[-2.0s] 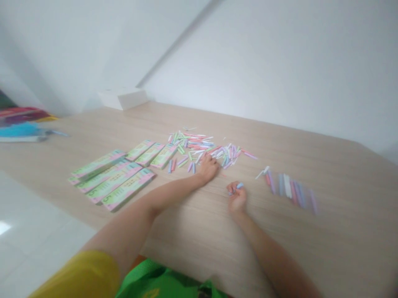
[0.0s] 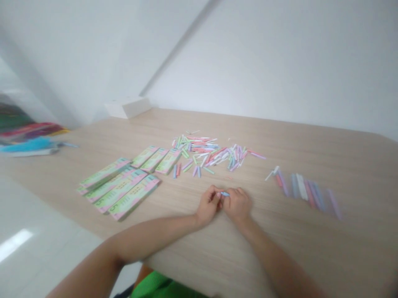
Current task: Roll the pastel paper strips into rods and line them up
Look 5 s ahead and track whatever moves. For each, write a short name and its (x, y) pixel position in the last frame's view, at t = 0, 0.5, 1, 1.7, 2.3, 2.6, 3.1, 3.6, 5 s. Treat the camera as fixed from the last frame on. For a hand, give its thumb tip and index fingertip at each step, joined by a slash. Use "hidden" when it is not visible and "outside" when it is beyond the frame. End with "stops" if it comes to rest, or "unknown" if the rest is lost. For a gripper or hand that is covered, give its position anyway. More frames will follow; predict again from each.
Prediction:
light blue pen barrel: (225, 195) (232, 197) (251, 193) (259, 196) (268, 200) (262, 199) (240, 204) (239, 206) hidden
left hand: (221, 192)/(223, 194) (220, 196)/(213, 176) (170, 159)/(174, 158) (164, 158)/(168, 158) (182, 164)/(182, 162) (187, 167)/(185, 167) (190, 167)/(189, 162) (194, 168)/(193, 165) (212, 181)/(220, 175)
right hand: (228, 195)/(227, 198) (232, 196)/(230, 199) (252, 187)/(247, 192) (260, 188)/(256, 195) (273, 186)/(261, 190) (272, 190)/(261, 189) (242, 190)/(238, 192) (238, 195)/(235, 194) (251, 184)/(247, 188)

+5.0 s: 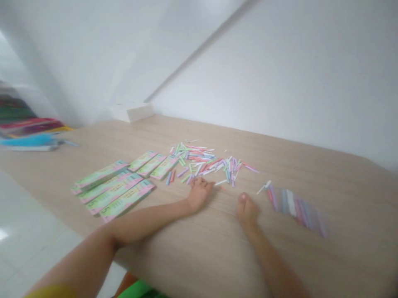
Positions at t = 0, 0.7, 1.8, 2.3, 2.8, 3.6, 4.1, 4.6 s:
thin white pen refill: (221, 183) (220, 212) (221, 215) (221, 220) (243, 200) (241, 205) (235, 205) (234, 208)
left hand: (205, 190)/(214, 185) (207, 210)/(215, 212) (225, 224)/(225, 214) (225, 221)/(219, 223) unknown
right hand: (243, 197)/(239, 200) (228, 208)/(230, 215) (226, 211)/(223, 222) (228, 218)/(220, 227) (245, 203)/(231, 208) (239, 207)/(236, 212) (237, 204)/(234, 214) (240, 206)/(232, 220)

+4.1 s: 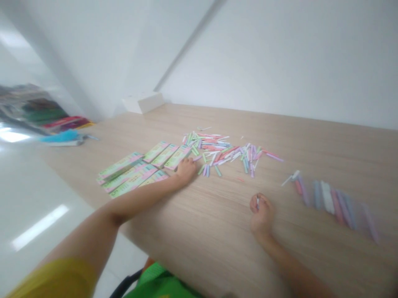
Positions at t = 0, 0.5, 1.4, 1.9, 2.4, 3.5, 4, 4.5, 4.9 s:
light blue pen barrel: (257, 204) (257, 207) hidden hidden hidden (283, 205) (282, 203) (288, 204) (272, 205)
light blue pen cap: (208, 171) (208, 171) (208, 171) (208, 171) (208, 171) (208, 171) (208, 171) (211, 176) (213, 181)
left hand: (192, 166)/(193, 166) (198, 165)/(199, 164) (229, 192)/(227, 195) (230, 196)/(230, 196) (232, 198)/(230, 200) (199, 164)/(202, 165) (197, 166)/(196, 166) (209, 172)/(202, 168) (208, 172)/(208, 170)
right hand: (259, 198)/(255, 209) (265, 202)/(254, 215) (232, 198)/(233, 204) (234, 199)/(235, 205) (236, 200)/(237, 201) (299, 201)/(269, 198) (297, 196)/(275, 183) (304, 195)/(280, 182) (286, 200)/(261, 190)

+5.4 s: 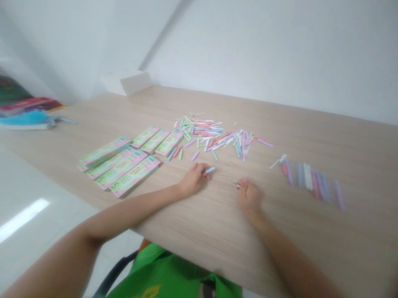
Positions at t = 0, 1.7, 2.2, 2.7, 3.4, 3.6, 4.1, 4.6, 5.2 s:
light blue pen barrel: (239, 186) (231, 196) (233, 193) (230, 192) (240, 197) (242, 202) (251, 204) (254, 203) (230, 191)
thin white pen refill: (236, 185) (226, 195) (228, 192) hidden hidden hidden hidden hidden hidden
light blue pen cap: (210, 171) (214, 192) (216, 191) (223, 187) (236, 184) (244, 185) (261, 191) (277, 186) (256, 189)
left hand: (208, 175)/(211, 173) (213, 192)/(219, 196) (213, 193)/(222, 190) (226, 191)/(228, 183) (246, 190)/(238, 173) (253, 189)/(242, 181) (245, 176)/(249, 167) (248, 218)/(243, 226) (229, 198)/(228, 181)
right hand: (243, 180)/(236, 185) (231, 186)/(230, 197) (230, 186)/(235, 197) (226, 193)/(228, 183) (259, 203)/(238, 179) (265, 195)/(234, 185) (271, 190)/(243, 185) (282, 189)/(251, 184) (245, 181)/(245, 196)

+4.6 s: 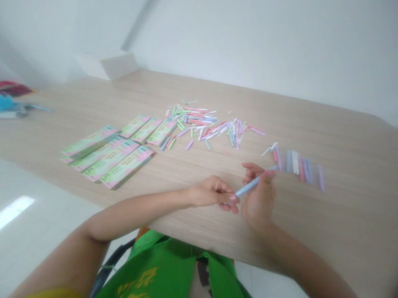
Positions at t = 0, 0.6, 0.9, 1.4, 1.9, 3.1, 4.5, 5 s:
light blue pen barrel: (248, 187) (226, 177) (222, 180) (223, 175) (227, 170) (222, 173) hidden hidden
light blue pen cap: (271, 170) (251, 174) (245, 175) (244, 168) (247, 167) (235, 174) hidden hidden
left hand: (242, 200)/(237, 208) (224, 183)/(223, 168) (218, 182)/(219, 212) (224, 174)/(220, 189) (218, 175)/(216, 164) (211, 174)/(213, 171) (233, 184)/(238, 182) (215, 156)/(216, 156)
right hand: (274, 172)/(245, 169) (239, 167)/(240, 181) (240, 170)/(232, 178) (243, 163)/(234, 171) (242, 162)/(235, 169) (224, 165)/(225, 173) unknown

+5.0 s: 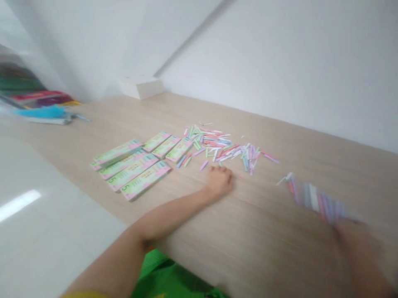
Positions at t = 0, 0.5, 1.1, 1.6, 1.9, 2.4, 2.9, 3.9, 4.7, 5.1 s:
lilac pen barrel: hidden hidden hidden hidden (221, 181) (224, 190) (228, 185) (224, 188) (217, 193) (218, 194)
left hand: (229, 180)/(230, 179) (206, 159)/(203, 155) (202, 142)/(202, 142) unknown

